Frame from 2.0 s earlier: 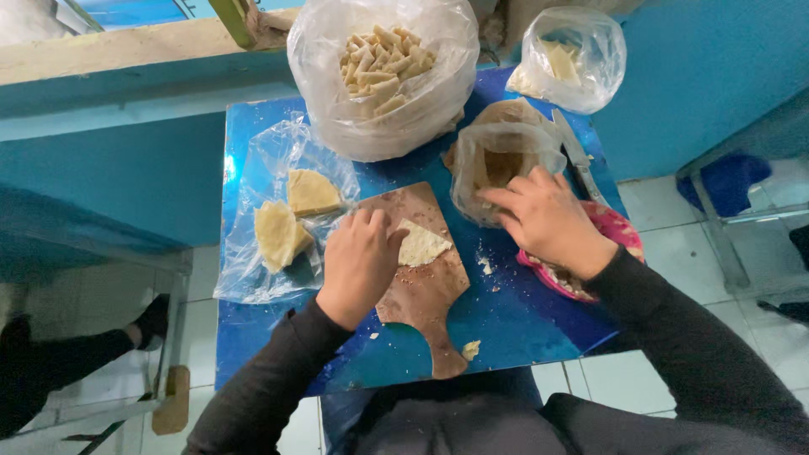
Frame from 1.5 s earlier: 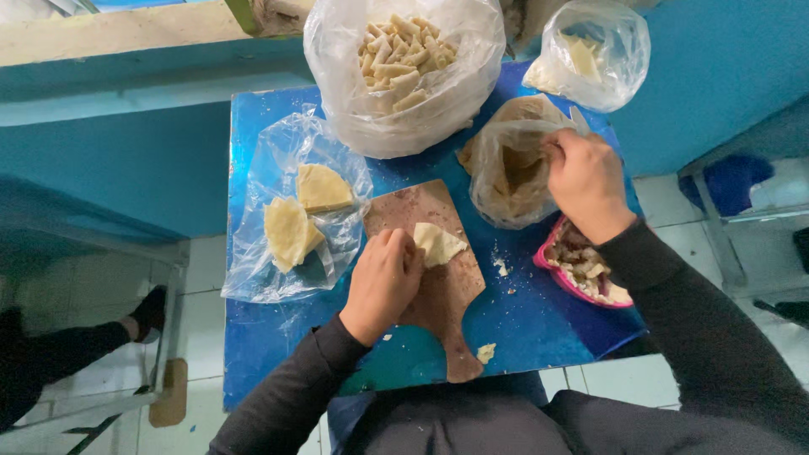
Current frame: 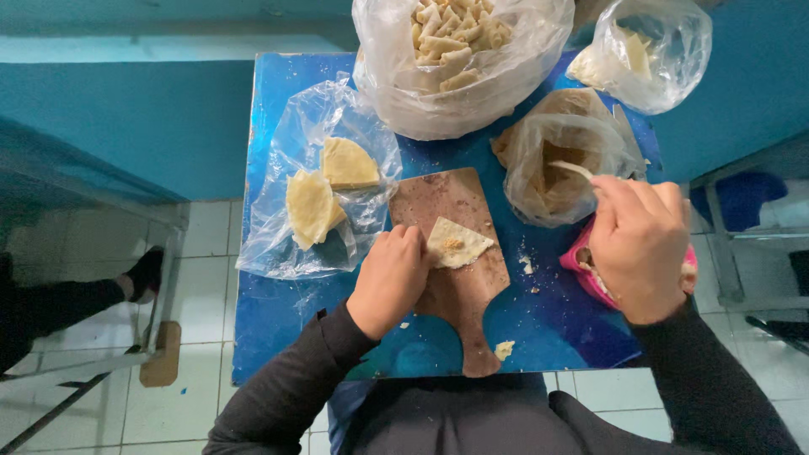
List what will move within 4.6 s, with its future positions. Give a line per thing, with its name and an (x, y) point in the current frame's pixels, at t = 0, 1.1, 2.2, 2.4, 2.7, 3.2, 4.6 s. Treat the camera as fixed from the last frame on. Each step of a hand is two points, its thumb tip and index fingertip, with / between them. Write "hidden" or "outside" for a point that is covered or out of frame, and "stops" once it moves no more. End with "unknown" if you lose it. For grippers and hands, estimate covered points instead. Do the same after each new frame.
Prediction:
small plastic spoon: (571, 168) (552, 183) stops
pastry wrapper with filling: (456, 244) (461, 247) (444, 252) (447, 248) (447, 248) (445, 248) (439, 231)
pink bowl of paste: (607, 265) (617, 260) (632, 260) stops
left hand: (428, 256)/(420, 251) (434, 256)/(431, 249) (431, 253)/(419, 229) (430, 253)/(419, 230) (430, 252)/(420, 233) (431, 241)/(432, 224) (436, 255)/(438, 248)
right hand: (591, 201)/(584, 185) (629, 264)/(603, 258) (474, 239)/(441, 221) (474, 237)/(439, 217) (477, 239)/(467, 225) (462, 242)/(465, 233) (455, 252)/(449, 245)

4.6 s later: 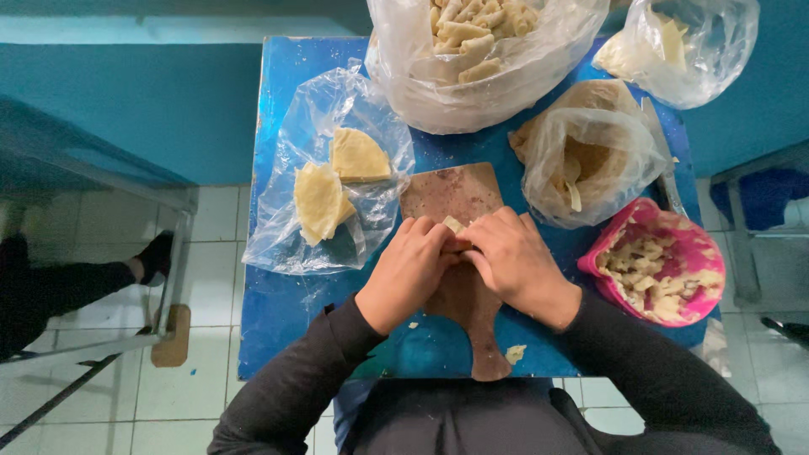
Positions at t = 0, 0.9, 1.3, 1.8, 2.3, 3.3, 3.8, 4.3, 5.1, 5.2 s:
pastry wrapper with filling: (454, 230) (456, 219) (454, 213) (446, 202) hidden hidden hidden hidden hidden hidden
torn pastry wrapper: hidden hidden hidden hidden hidden hidden (352, 147) (442, 187) (452, 186) (455, 185)
left hand: (448, 252)/(450, 245) (443, 230)/(449, 226) (446, 217)/(445, 212) (435, 210)/(444, 197) (456, 221)/(461, 208) (369, 150)/(387, 130) (369, 152)/(367, 127) (410, 153)/(443, 157) (451, 183)/(456, 163) (453, 189)/(455, 169)
right hand: (468, 250)/(462, 243) (465, 222)/(463, 219) (464, 216)/(462, 213) (465, 220)/(449, 204) (464, 208)/(461, 199) (458, 222)/(459, 196) (460, 222)/(461, 197) (463, 197)/(477, 185) (474, 189)/(469, 182) (476, 183)/(468, 179)

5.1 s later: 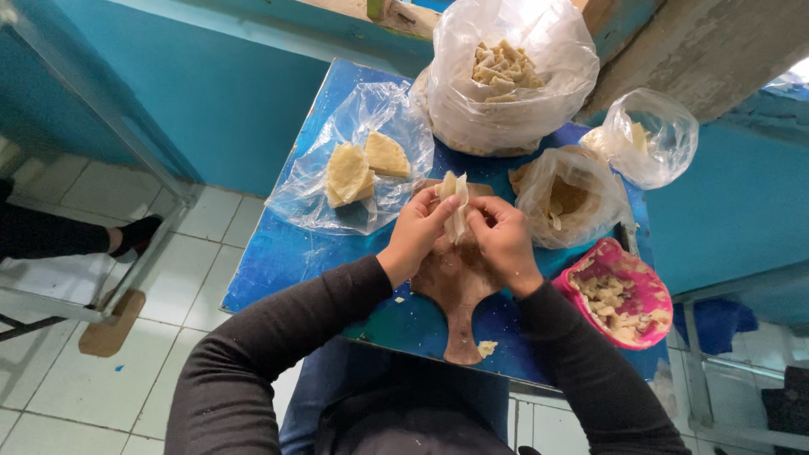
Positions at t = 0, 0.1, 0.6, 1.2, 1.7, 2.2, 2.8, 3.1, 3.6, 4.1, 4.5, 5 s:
triangular pastry wrapper: hidden hidden (494, 184) (477, 197) (464, 208) stops
triangular pastry wrapper: hidden hidden hidden hidden (500, 190) (476, 220) (464, 221) stops
torn pastry wrapper: (453, 205) (455, 205) (429, 191) (463, 195) (427, 187) (421, 191) (429, 198) (430, 196) (457, 208) (467, 229) (527, 219) (594, 161)
left hand: (453, 199)/(459, 189) (453, 205)/(458, 193) (428, 184)/(427, 181) (448, 196)/(463, 197) (409, 175)/(417, 174) (421, 181)/(409, 172) (422, 187)/(414, 170) (433, 197)/(427, 175) (453, 212)/(446, 175) (456, 223)/(457, 214) (469, 230)/(469, 229) (420, 154)/(432, 154)
right hand: (471, 210)/(467, 205) (473, 207)/(466, 204) (493, 193)/(489, 184) (455, 216)/(467, 205) (500, 191)/(499, 187) (472, 222)/(469, 208) (495, 213)/(480, 187) (486, 210)/(486, 187) (476, 217)/(485, 183) (469, 237)/(461, 215) (538, 230)/(524, 215) (606, 161)/(610, 149)

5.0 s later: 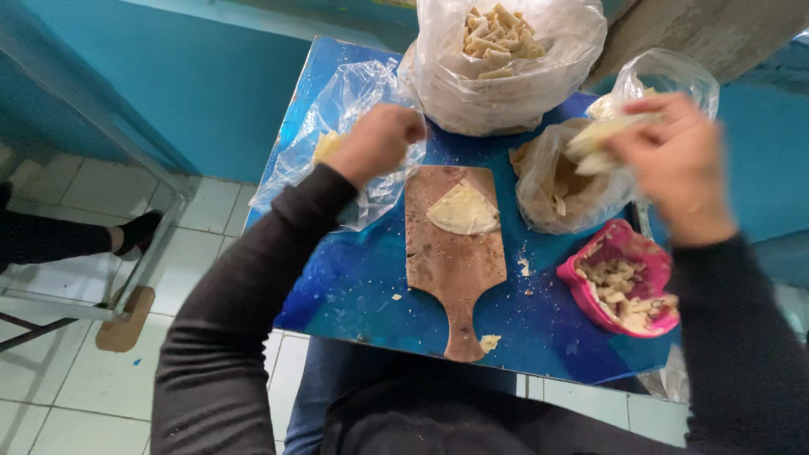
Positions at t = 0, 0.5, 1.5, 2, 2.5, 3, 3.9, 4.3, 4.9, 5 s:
stack of triangular pastry wrappers: (377, 143) (378, 145) (385, 130) (453, 158) (451, 181) (389, 162) (426, 196) (430, 200) (401, 185) (405, 187)
torn pastry wrapper: (600, 142) (681, 104) (649, 107) stops
triangular pastry wrapper: hidden hidden hidden hidden hidden hidden hidden (473, 206) (455, 233) (455, 233)
left hand: (412, 137)/(426, 136) (375, 142)/(388, 122) (376, 126)/(369, 114) (433, 161)/(446, 140) (452, 208)/(456, 162) (395, 178)/(403, 150) (433, 206)/(448, 189) (423, 198)/(450, 192) (403, 191)/(417, 171) (407, 193)/(421, 173)
right hand: (616, 135)/(620, 121) (686, 82)/(687, 80) (658, 87)/(664, 63) (487, 177)/(468, 180) (459, 214)/(461, 188) (484, 220)/(473, 206) (445, 231)/(442, 216) (493, 196)/(488, 194) (472, 215)/(475, 211) (469, 215)/(474, 210)

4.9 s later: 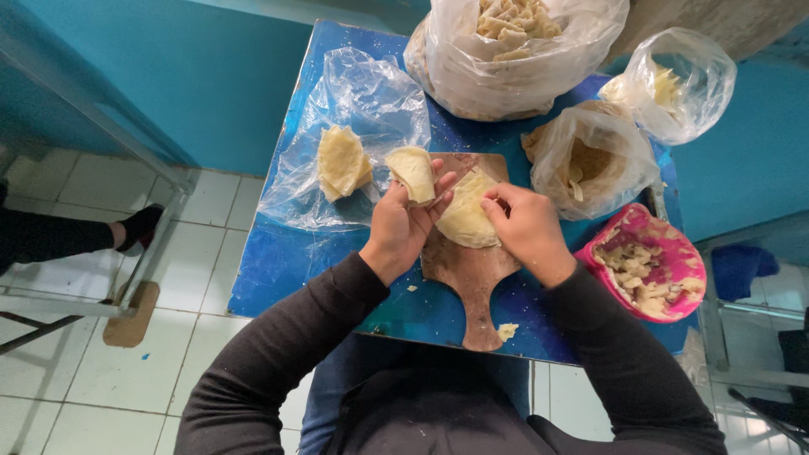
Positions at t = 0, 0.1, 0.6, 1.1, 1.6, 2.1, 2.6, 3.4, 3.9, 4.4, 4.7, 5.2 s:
stack of triangular pastry wrappers: (412, 173) (417, 175) (441, 186) (451, 196) (402, 188) (390, 219) (381, 219) (368, 218) stops
triangular pastry wrapper: hidden hidden hidden hidden (491, 251) (474, 250) (496, 262) stops
left hand: (414, 179)/(427, 158) (418, 181)/(431, 160) (440, 190)/(460, 177) (446, 192)/(473, 185) (407, 198)/(415, 163) (377, 216)/(399, 202) (398, 224)/(410, 218) (599, 294)/(572, 218) (579, 299)/(600, 219) (525, 279)/(553, 245) (465, 234)/(461, 189) (465, 241)/(457, 196)
right hand: (485, 203)/(487, 199) (482, 203)/(486, 197) (462, 216)/(460, 204) (476, 220)/(469, 215) (490, 223)/(485, 221) (484, 222)/(490, 220) (669, 237)/(644, 224) (619, 262)/(597, 250) (626, 275)/(600, 268) (652, 270)/(605, 252) (534, 251)/(495, 226) (512, 233)/(476, 210)

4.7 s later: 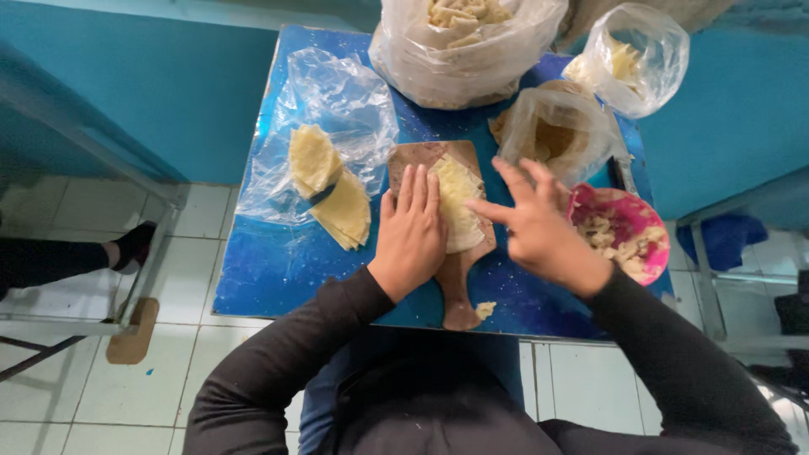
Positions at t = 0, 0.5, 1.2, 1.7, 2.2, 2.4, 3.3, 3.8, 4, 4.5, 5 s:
wooden paddle cutting board: (441, 212) (441, 212) (441, 212) (441, 212) (441, 212) (441, 212) (437, 230) stops
left hand: (441, 219)/(433, 176) (443, 226)/(432, 183) (441, 228)/(431, 186) (440, 229)/(430, 187) (442, 229)/(430, 185) (443, 227)/(429, 184) (437, 244)/(425, 201) unknown
right hand: (508, 230)/(468, 209) (487, 215)/(450, 195) (575, 289)/(582, 254) (560, 276)/(569, 258) (545, 246)/(524, 216) (495, 223)/(459, 201) (494, 196)/(452, 178) (496, 244)/(457, 212) (496, 276)/(454, 252) (494, 264)/(470, 234) (517, 268)/(504, 255)

